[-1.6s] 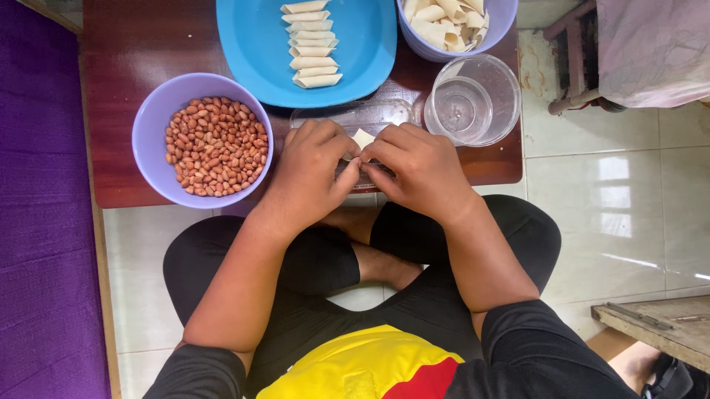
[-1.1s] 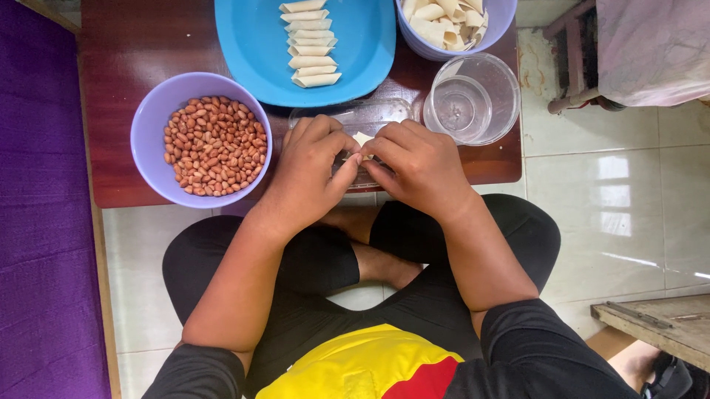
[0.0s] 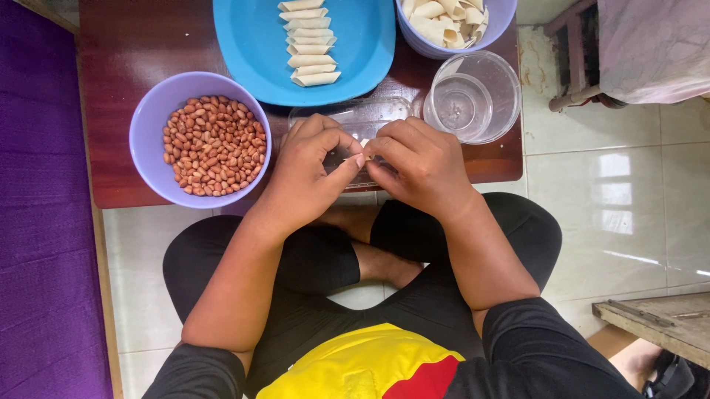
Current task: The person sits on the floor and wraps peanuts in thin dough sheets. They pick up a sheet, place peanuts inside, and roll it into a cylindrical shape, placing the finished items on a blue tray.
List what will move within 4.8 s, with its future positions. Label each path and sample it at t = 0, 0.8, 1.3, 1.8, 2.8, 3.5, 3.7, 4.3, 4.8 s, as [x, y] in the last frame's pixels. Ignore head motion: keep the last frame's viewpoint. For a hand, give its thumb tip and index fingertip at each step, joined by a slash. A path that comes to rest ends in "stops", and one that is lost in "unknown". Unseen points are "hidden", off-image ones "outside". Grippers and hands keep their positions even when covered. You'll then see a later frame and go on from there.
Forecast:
small cream dough sheet with peanut filling: [365, 151] [369, 150] [370, 154] [371, 162] [375, 180] [376, 180] [378, 182] [379, 182] [385, 192]
left hand: [361, 164]/[358, 159] [364, 158]/[365, 149] [364, 157]/[365, 155] [371, 169]/[365, 160] [362, 183]/[365, 171] [357, 183]/[366, 174] [358, 184]/[369, 176] [359, 189]/[370, 178] [371, 200]/[379, 185]
right hand: [370, 149]/[371, 152] [373, 148]/[376, 150] [375, 146]/[379, 148] [376, 151]/[384, 154] [364, 175]/[373, 175] [369, 175]/[378, 173] [370, 176]/[380, 174] [370, 176]/[384, 175] [374, 182]/[385, 177]

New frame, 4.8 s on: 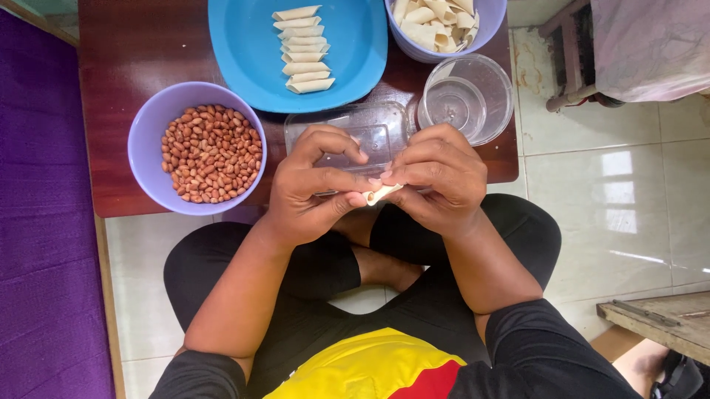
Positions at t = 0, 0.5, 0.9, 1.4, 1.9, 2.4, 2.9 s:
small cream dough sheet with peanut filling: [383, 193] [381, 204] [384, 206] [384, 193] [378, 197] [379, 186] [383, 172]
left hand: [369, 201]/[377, 186] [369, 213]/[373, 203] [372, 215]/[373, 206] [369, 197]/[372, 191] [376, 208]/[367, 194] [376, 199]/[374, 186] [382, 196]/[382, 168]
right hand: [372, 183]/[383, 178] [370, 196]/[381, 184] [371, 200]/[383, 195] [371, 187]/[382, 186] [367, 190]/[382, 188] [372, 182]/[387, 180] [376, 176]/[396, 168]

